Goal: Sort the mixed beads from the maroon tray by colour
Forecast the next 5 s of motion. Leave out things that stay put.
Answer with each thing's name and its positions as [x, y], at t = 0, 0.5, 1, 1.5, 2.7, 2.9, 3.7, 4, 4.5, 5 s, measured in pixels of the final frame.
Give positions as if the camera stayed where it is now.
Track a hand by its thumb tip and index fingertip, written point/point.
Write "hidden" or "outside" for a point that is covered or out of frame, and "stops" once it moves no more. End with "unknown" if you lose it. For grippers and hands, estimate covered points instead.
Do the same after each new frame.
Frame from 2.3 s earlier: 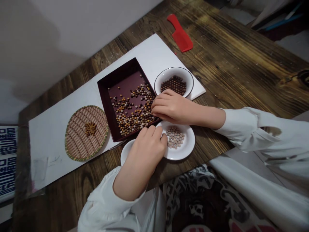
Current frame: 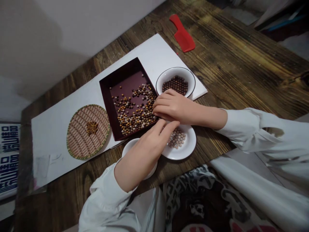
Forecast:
left hand: [163, 137]/[180, 123] [113, 118]/[108, 96] [71, 124]/[70, 119] [73, 132]/[77, 122] [82, 132]/[86, 123] [83, 132]/[87, 123] [84, 132]/[86, 125] [88, 135]/[88, 133] [87, 134]/[86, 131] [86, 133]/[85, 130]

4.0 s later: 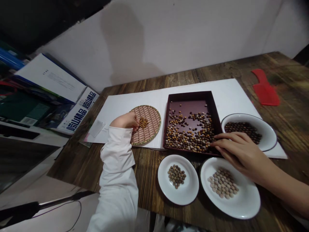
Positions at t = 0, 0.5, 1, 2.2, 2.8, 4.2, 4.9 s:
left hand: [138, 127]/[140, 125] [139, 126]/[140, 123] [139, 125]/[140, 122] [142, 127]/[142, 126] [156, 111]/[156, 114] [195, 145]/[197, 129] [191, 139]/[192, 138]

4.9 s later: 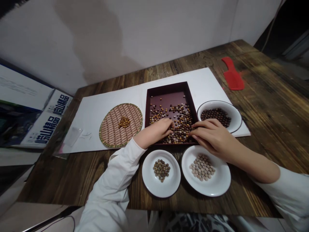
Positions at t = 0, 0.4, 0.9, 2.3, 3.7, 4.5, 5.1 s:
left hand: [173, 132]/[174, 130] [175, 132]/[173, 131] [175, 132]/[174, 131] [166, 152]/[167, 149] [165, 156]/[167, 156] [164, 143]/[167, 138] [165, 147]/[170, 141]
right hand: [194, 135]/[190, 136] [194, 136]/[190, 135] [194, 136]/[190, 135] [195, 135]/[190, 134] [194, 136]/[190, 134] [164, 164]/[166, 167] [165, 159]/[167, 161]

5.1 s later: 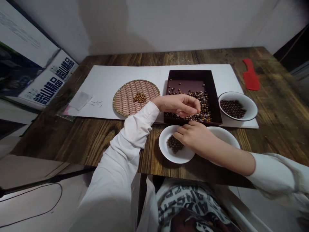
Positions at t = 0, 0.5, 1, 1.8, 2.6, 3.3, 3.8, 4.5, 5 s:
left hand: [199, 114]/[198, 113] [199, 114]/[198, 114] [202, 112]/[198, 114] [201, 113]/[198, 118] [201, 115]/[197, 120] stops
right hand: [180, 135]/[180, 138] [182, 132]/[183, 136] [211, 122]/[208, 121] [214, 129]/[212, 128] [211, 133]/[211, 133] [223, 132]/[222, 139] [222, 136]/[228, 146] [221, 136]/[223, 145] [219, 136]/[221, 146]

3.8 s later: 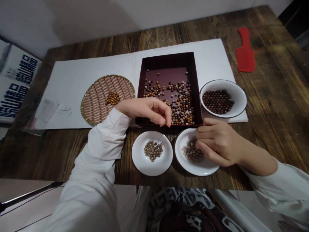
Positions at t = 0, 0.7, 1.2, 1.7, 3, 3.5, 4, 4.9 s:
right hand: [198, 144]/[207, 153] [197, 143]/[202, 151] [196, 143]/[200, 150] [196, 144]/[197, 149] [196, 143]/[197, 150] [194, 144]/[198, 151] [193, 141]/[199, 149] [193, 141]/[199, 148]

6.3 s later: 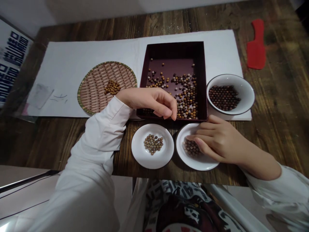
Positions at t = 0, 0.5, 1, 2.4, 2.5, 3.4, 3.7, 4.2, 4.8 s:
left hand: [175, 120]/[172, 121] [174, 120]/[172, 122] [175, 120]/[171, 121] [174, 120]/[172, 121] [173, 120]/[172, 121] [168, 127]/[168, 121] [169, 127]/[170, 126] [164, 130]/[171, 132] [159, 135]/[170, 134]
right hand: [194, 139]/[197, 145] [193, 139]/[197, 145] [203, 136]/[207, 145] [194, 142]/[190, 143] [195, 141]/[193, 145] [198, 141]/[193, 143] stops

